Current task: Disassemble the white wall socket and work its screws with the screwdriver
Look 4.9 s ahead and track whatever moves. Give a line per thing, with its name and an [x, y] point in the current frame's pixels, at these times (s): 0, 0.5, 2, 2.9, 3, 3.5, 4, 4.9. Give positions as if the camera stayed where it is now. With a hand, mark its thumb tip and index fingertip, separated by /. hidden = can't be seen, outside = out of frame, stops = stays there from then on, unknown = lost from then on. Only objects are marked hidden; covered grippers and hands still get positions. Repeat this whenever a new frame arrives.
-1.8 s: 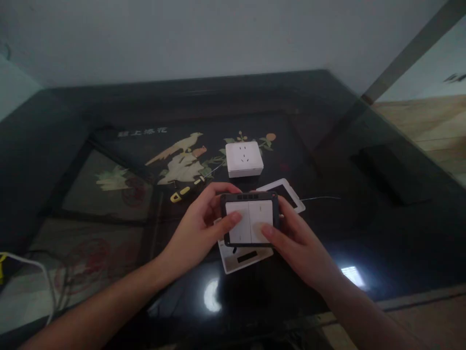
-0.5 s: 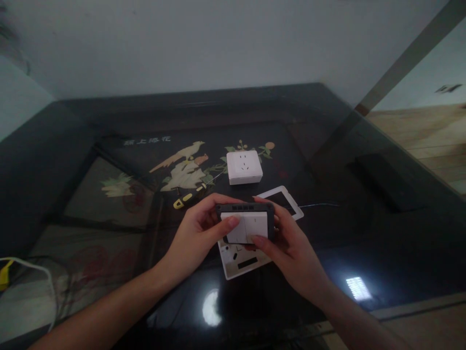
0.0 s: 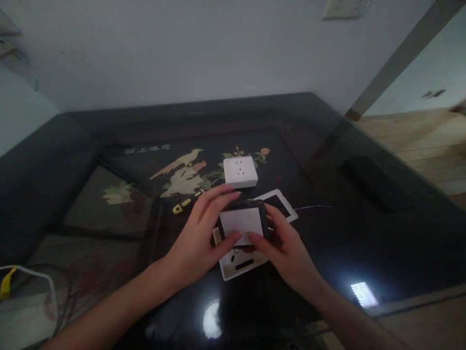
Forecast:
dark switch module with white rockers: [242, 224] [243, 234] [142, 208] [149, 205] [151, 205] [154, 198] [155, 197] [138, 200]
open white mounting box: [240, 256] [240, 256] [219, 263] [218, 265] [218, 265] [218, 265] [218, 265] [181, 240]
white square cover frame: [277, 208] [277, 208] [277, 208] [277, 208] [277, 208] [277, 208] [277, 208] [214, 205]
yellow and black screwdriver: [190, 200] [190, 200] [191, 199] [302, 215] [294, 214] [284, 210] [284, 210] [286, 215]
left hand: [240, 229]/[242, 196] [246, 253]/[255, 207] [182, 210]/[188, 200] [160, 207]/[151, 188] [159, 210]/[149, 189] [155, 206]/[155, 188] [156, 204]/[156, 187] [129, 194]/[121, 188]
right hand: [248, 233]/[249, 207] [254, 243]/[242, 211] [236, 293]/[221, 254] [299, 212]/[297, 193] [293, 216]/[290, 199] [285, 214]/[281, 198] [285, 214]/[280, 199] [190, 263]/[186, 234]

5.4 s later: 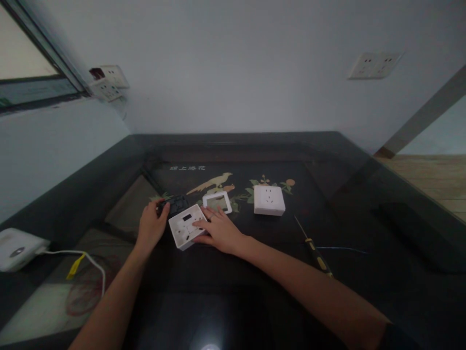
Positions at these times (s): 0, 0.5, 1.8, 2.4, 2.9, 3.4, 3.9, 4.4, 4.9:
dark switch module with white rockers: [173, 205] [168, 202] [163, 207] stops
yellow and black screwdriver: [314, 250] [314, 250] [314, 250] [314, 250] [317, 254] [320, 259] [318, 256] [307, 180] [300, 181]
white wall socket: [269, 200] [269, 200] [269, 200] [269, 199] [269, 224] [268, 246] stops
left hand: [168, 204]/[165, 201] [163, 204]/[160, 196] [192, 228]/[191, 206] [188, 214]/[196, 207] [272, 263]/[248, 208] [276, 271]/[259, 221] [280, 289]/[255, 214] [289, 277]/[262, 216] [283, 277]/[266, 221]
right hand: [192, 243]/[193, 225] [186, 236]/[186, 222] [194, 241]/[191, 217] [272, 214]/[267, 186] [271, 228]/[276, 204] [329, 254]/[303, 239] [319, 250]/[306, 246] [310, 154]/[307, 158] [306, 139]/[309, 181]

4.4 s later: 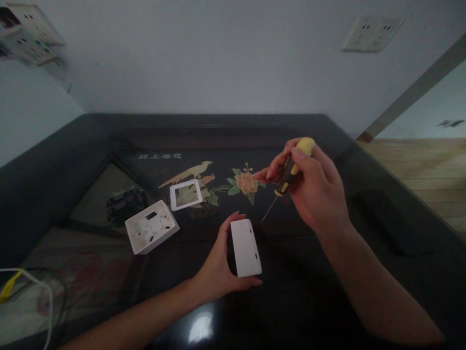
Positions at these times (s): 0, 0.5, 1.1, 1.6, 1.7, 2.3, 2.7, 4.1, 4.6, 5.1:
yellow and black screwdriver: [286, 178] [280, 184] [246, 199] [222, 208] [220, 213] [268, 206] [318, 198] [165, 311] hidden hidden
white wall socket: [245, 248] [245, 249] [246, 252] [245, 262] [241, 260] [245, 253] [243, 245] hidden hidden [248, 258]
left hand: [262, 283]/[238, 214] [257, 281]/[242, 220] [256, 281]/[241, 220] [257, 280]/[243, 229] [256, 277]/[239, 225] [257, 274]/[240, 220] [256, 275]/[237, 215] unknown
right hand: [291, 146]/[287, 150] [285, 125]/[286, 185] [225, 166]/[249, 214] [185, 217]/[223, 233] [192, 211]/[225, 229] [188, 208]/[229, 229] [334, 104]/[324, 220] [176, 324]/[188, 328] unknown

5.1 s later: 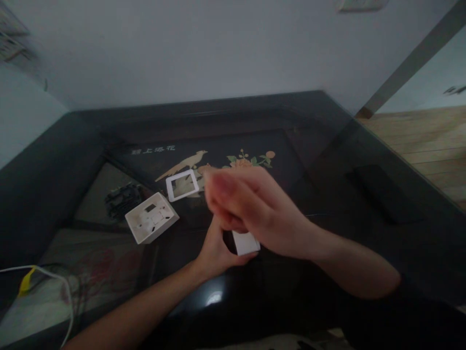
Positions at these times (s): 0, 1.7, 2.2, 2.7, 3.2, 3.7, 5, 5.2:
yellow and black screwdriver: hidden [191, 261] [312, 169] [320, 215] [286, 201] [308, 197] [274, 210] [274, 214]
white wall socket: [245, 239] hidden [238, 229] [227, 233] [223, 233] [237, 240] stops
right hand: [191, 178]/[235, 226] [189, 280]/[198, 285] [287, 162]/[287, 156] [338, 190]/[325, 204] [306, 181]/[295, 191] [334, 169]/[320, 182] [256, 202]/[266, 203] [253, 210]/[263, 211]

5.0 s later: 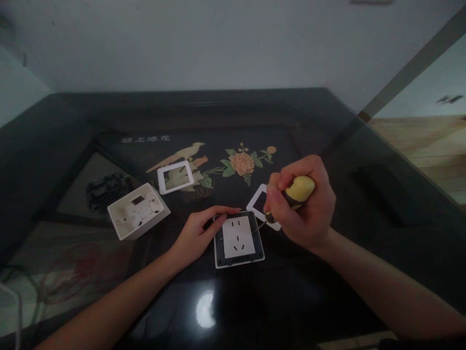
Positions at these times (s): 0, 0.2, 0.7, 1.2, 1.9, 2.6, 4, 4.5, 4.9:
yellow and black screwdriver: [285, 202] [286, 207] [267, 216] [265, 226] [265, 216] [263, 215] [262, 217] [267, 213] [266, 216]
right hand: [263, 192]/[277, 194] [260, 201]/[273, 203] [258, 232]/[253, 220] [239, 245]/[246, 235] [259, 218]/[240, 208] [272, 209]/[241, 196] [255, 215]/[240, 201] [253, 214]/[248, 196] [255, 220]/[248, 193]

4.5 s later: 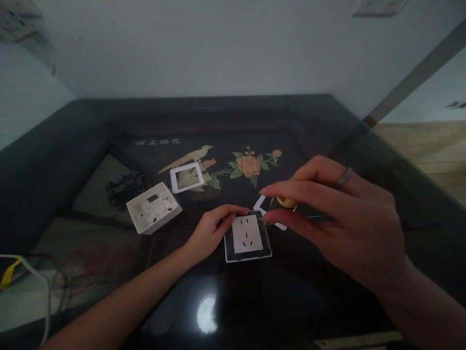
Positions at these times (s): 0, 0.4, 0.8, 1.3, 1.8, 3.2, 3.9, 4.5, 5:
right hand: [267, 206]/[262, 191] [269, 211]/[262, 189] [278, 204]/[260, 185] [291, 203]/[269, 189] [287, 203]/[268, 174] [279, 204]/[262, 183] [274, 212]/[264, 194] [272, 204]/[265, 188] [276, 202]/[262, 188]

